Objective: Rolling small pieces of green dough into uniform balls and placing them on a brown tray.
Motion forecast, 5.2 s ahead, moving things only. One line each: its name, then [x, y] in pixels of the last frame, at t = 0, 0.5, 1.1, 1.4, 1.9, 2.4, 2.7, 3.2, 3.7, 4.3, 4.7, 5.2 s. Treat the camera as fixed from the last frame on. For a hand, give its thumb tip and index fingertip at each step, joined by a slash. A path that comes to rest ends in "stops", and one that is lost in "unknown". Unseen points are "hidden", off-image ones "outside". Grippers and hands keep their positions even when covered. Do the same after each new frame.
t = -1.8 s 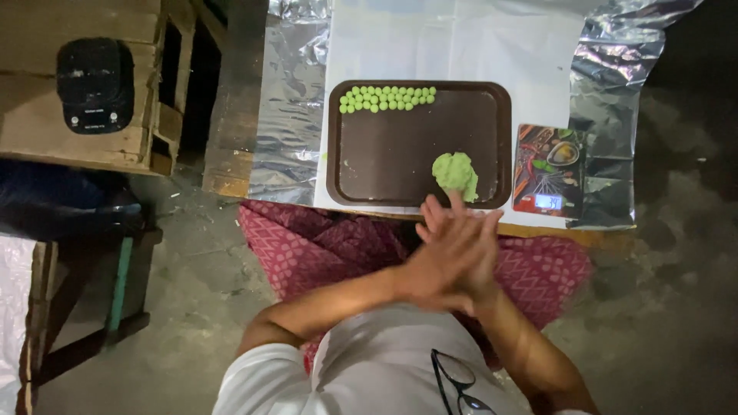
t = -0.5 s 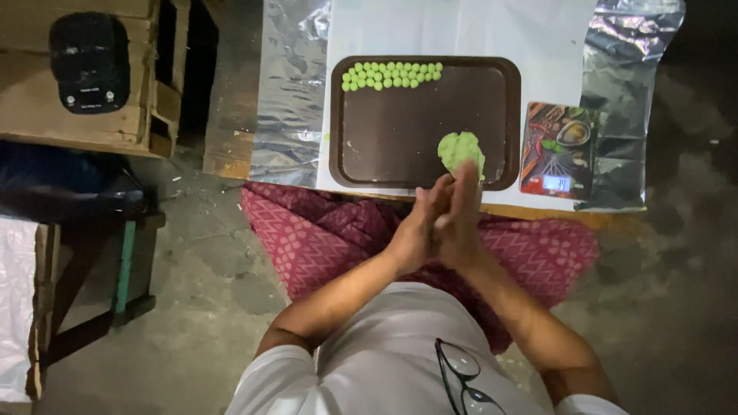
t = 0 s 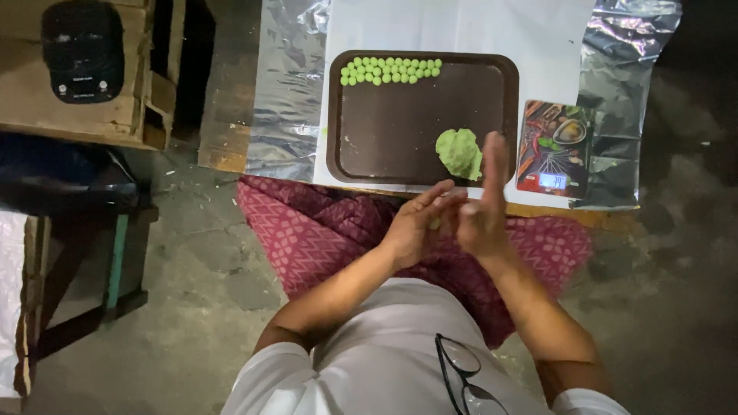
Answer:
small green dough ball: [435, 224] [435, 226] [435, 229] [436, 227] [437, 223] [439, 218] [440, 214] [444, 183] [433, 90] [422, 86] stops
left hand: [442, 202]/[450, 184] [431, 224]/[450, 196] [442, 207]/[447, 184] [438, 225]/[451, 201] [432, 186]/[458, 190] [443, 209]/[438, 185] [446, 217]/[441, 187] [416, 187]/[410, 167] [398, 172]/[397, 169] [396, 169]/[396, 170] [402, 174]/[402, 171] [418, 172]/[418, 169]
right hand: [463, 218]/[485, 145] [438, 203]/[460, 150] [457, 217]/[485, 149] [422, 235]/[446, 168] [460, 211]/[468, 153] [445, 214]/[440, 210] [440, 213]/[437, 204] [441, 186]/[446, 172] [433, 93]/[438, 90] [449, 96]/[448, 89] [483, 177]/[491, 166] [472, 179]/[487, 171]

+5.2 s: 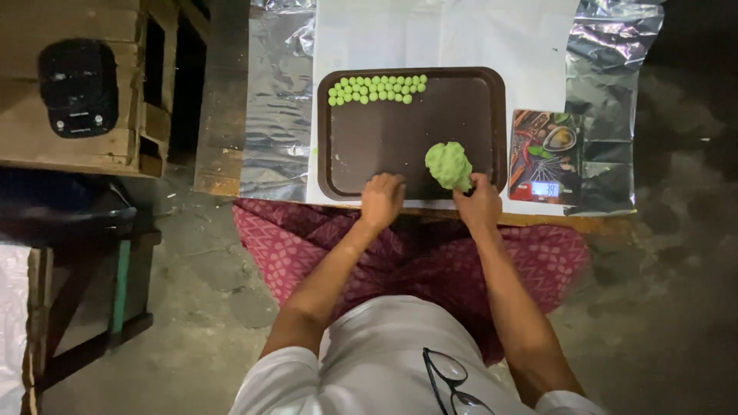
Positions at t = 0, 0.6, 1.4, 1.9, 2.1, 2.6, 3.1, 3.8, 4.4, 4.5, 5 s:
small green dough piece: hidden hidden [527, 179] [532, 162] [532, 162] [532, 162] [527, 167] [453, 205] [423, 214] [424, 216] [414, 221]
left hand: [403, 186]/[403, 183] [460, 180]/[464, 173] [450, 185]/[460, 171] [447, 184]/[458, 171] [447, 184]/[457, 170] [442, 186]/[456, 171] [444, 185]/[455, 172] [448, 213]/[450, 193] [424, 219]/[423, 215] [423, 223]/[423, 216] [411, 213]/[410, 214]
right hand: [458, 189]/[473, 180] [468, 192]/[473, 185] [529, 183]/[528, 179] [549, 173]/[552, 167] [493, 184]/[496, 178] [456, 189]/[461, 182] [525, 171]/[529, 169] [460, 198]/[466, 197] [426, 218]/[427, 217] [421, 222]/[425, 217] [416, 224]/[419, 211]

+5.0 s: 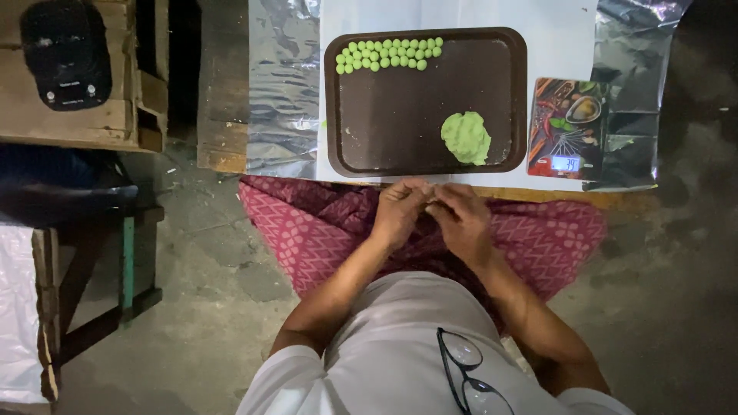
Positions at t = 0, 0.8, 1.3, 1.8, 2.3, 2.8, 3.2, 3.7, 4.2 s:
small green dough piece: [430, 198] [445, 210] [449, 202] [444, 211] [444, 216] [449, 200] [449, 219] [441, 224] [445, 199]
left hand: [427, 188]/[426, 190] [437, 207]/[443, 209] [445, 210]/[456, 201] [438, 215]/[444, 226] [435, 207]/[440, 230] [449, 206]/[446, 194] [444, 215]/[445, 211] [442, 214]/[437, 215] [440, 201]/[442, 195]
right hand: [432, 201]/[436, 188] [449, 209]/[451, 207] [450, 205]/[453, 199] [443, 219]/[446, 208] [444, 215]/[443, 203] [452, 200]/[453, 200] [441, 217]/[447, 212] [439, 224]/[439, 210] [440, 205]/[448, 192]

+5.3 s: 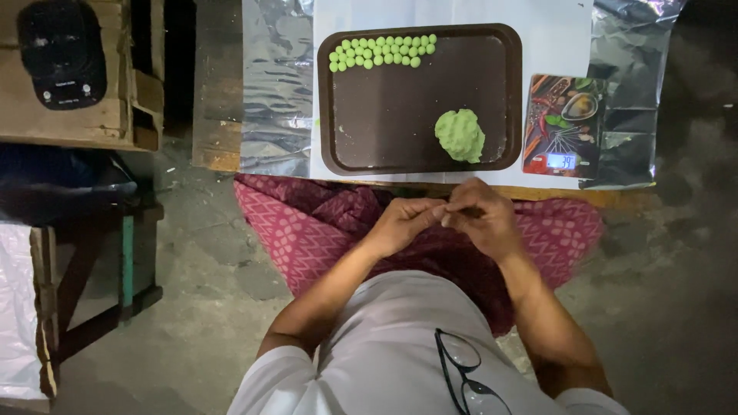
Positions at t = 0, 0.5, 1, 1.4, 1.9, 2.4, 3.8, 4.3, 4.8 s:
left hand: [439, 208]/[449, 209] [432, 197]/[448, 200] [440, 213]/[450, 221] [433, 201]/[442, 218] [435, 203]/[447, 207] [435, 210]/[444, 225] [432, 191]/[444, 211] [438, 205]/[454, 214] [434, 209]/[444, 220]
right hand: [441, 217]/[444, 202] [437, 202]/[441, 181] [437, 223]/[441, 209] [436, 211]/[439, 200] [443, 205]/[443, 201] [438, 227]/[445, 211] [429, 212]/[433, 191] [440, 212]/[442, 202] [438, 214]/[442, 200]

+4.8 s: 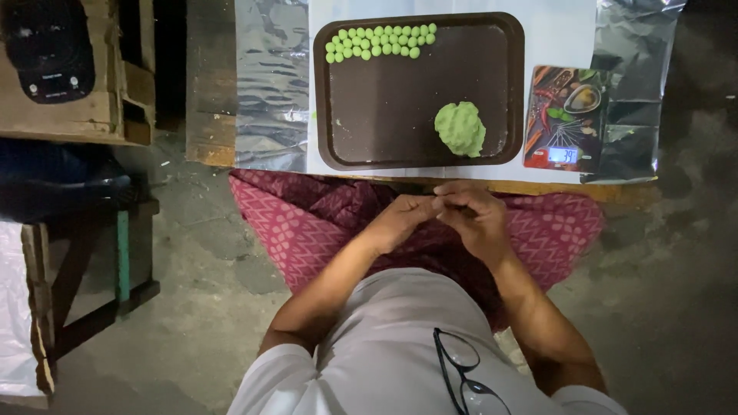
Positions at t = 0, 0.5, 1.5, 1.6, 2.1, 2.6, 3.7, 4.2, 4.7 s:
small green dough piece: hidden hidden [437, 218] [437, 216] [437, 209] [436, 202] [439, 210] hidden hidden
left hand: [432, 203]/[443, 213] [426, 190]/[442, 204] [434, 200]/[442, 216] [437, 203]/[444, 218] [431, 190]/[448, 202] [436, 196]/[446, 212] [439, 212]/[443, 217] [442, 216]/[448, 209] [465, 219]/[466, 173]
right hand: [437, 208]/[442, 194] [434, 203]/[439, 177] [428, 211]/[438, 197] [432, 214]/[435, 200] [434, 199]/[436, 179] [431, 205]/[438, 193] [432, 208]/[433, 196] [435, 205]/[431, 191] [466, 179]/[467, 119]

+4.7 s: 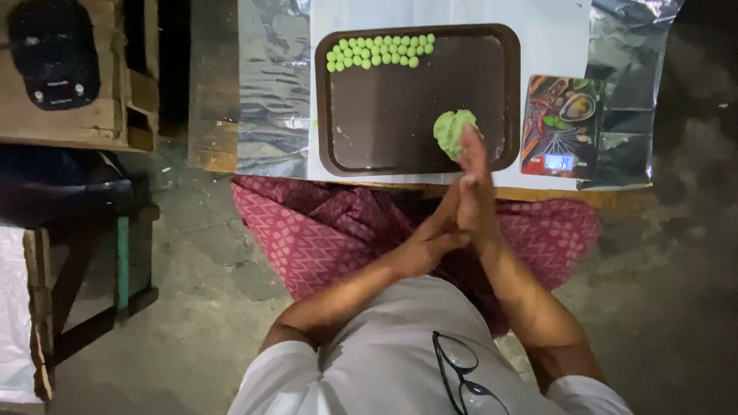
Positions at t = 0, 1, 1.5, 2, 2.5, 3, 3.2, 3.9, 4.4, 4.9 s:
left hand: [466, 229]/[466, 186] [459, 221]/[457, 155] [471, 264]/[478, 179] [481, 289]/[495, 188] [461, 264]/[474, 176] [459, 225]/[460, 173] [461, 249]/[482, 189] [442, 232]/[452, 173] [438, 205]/[444, 140] [455, 183]/[460, 140]
right hand: [467, 190]/[466, 134] [484, 214]/[445, 177] [518, 183]/[475, 158] [517, 202]/[486, 148] [485, 217]/[459, 180] [481, 227]/[462, 178] [467, 211]/[469, 166] [467, 194]/[463, 147] [457, 193]/[442, 149] [440, 195]/[436, 161]

